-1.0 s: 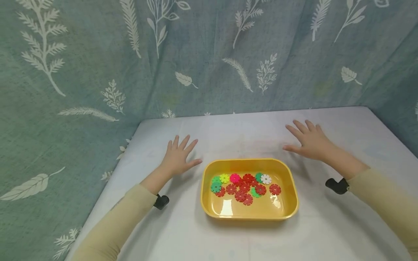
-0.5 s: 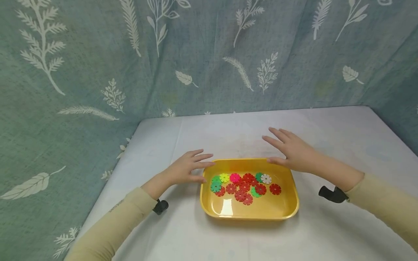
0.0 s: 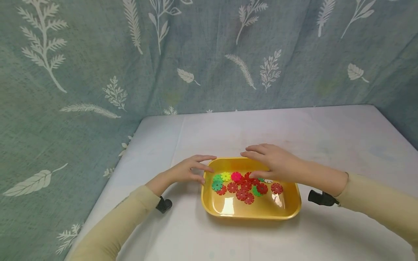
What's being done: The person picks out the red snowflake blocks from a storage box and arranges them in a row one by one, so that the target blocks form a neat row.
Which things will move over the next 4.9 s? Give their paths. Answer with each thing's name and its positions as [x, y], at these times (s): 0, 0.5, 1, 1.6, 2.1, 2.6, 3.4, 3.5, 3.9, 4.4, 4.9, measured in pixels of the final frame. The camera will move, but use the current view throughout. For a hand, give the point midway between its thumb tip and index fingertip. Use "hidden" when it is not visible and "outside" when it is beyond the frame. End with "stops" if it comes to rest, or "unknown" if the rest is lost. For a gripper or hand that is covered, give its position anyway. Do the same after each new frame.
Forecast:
red snowflake block: [221, 191] [221, 191] [221, 191] [221, 191] [222, 189] [225, 189] [229, 180] [229, 179] [231, 179] [233, 174] [243, 153]
right hand: [238, 166] [226, 180] [221, 188] [215, 191] [213, 195] [216, 193] [219, 186] [220, 185] [221, 184] [224, 176] [235, 157]

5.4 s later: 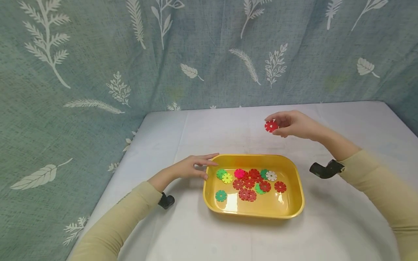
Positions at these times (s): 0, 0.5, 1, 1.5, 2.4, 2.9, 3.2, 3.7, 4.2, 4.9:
red snowflake block: [271, 125] [288, 119] [292, 124] [289, 129] [288, 133] stops
right hand: [260, 128] [278, 120] [282, 125] [278, 130] [279, 132] [280, 120] [273, 124] [248, 150] [230, 172] [228, 182]

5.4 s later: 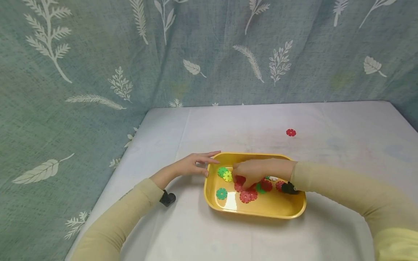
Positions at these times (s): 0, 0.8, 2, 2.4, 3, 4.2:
red snowflake block: [239, 186] [239, 186] [245, 160] [250, 145] [263, 126] [277, 128]
right hand: [232, 186] [230, 183] [236, 157] [242, 141] [256, 124] [270, 125]

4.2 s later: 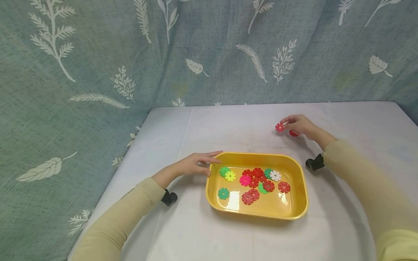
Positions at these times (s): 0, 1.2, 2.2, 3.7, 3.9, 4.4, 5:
red snowflake block: [248, 199] [248, 199] [248, 199] [246, 198] [246, 198] [244, 194] [241, 188]
right hand: [273, 125] [275, 125] [250, 150] [239, 203] [238, 203] [236, 198] [232, 192]

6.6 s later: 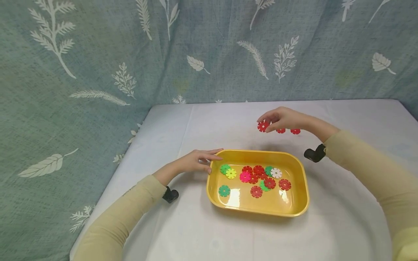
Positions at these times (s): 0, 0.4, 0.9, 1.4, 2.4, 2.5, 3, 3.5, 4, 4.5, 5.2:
right hand: [253, 128] [258, 123] [258, 127] [259, 129] [262, 130] [260, 131] [258, 130] [260, 116] [253, 135] [237, 164] [237, 174]

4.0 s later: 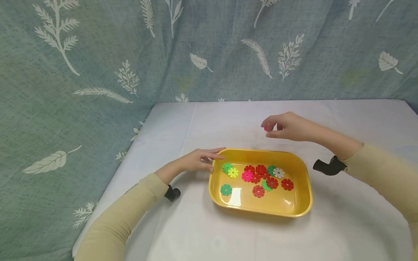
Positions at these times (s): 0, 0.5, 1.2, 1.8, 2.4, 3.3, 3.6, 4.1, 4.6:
red snowflake block: [250, 169] [250, 169] [250, 169] [246, 173] [244, 180] [244, 158] [246, 136] [251, 118] [254, 107]
right hand: [257, 134] [240, 163] [239, 173] [237, 179] [235, 184] [234, 160] [238, 138] [242, 119] [244, 107]

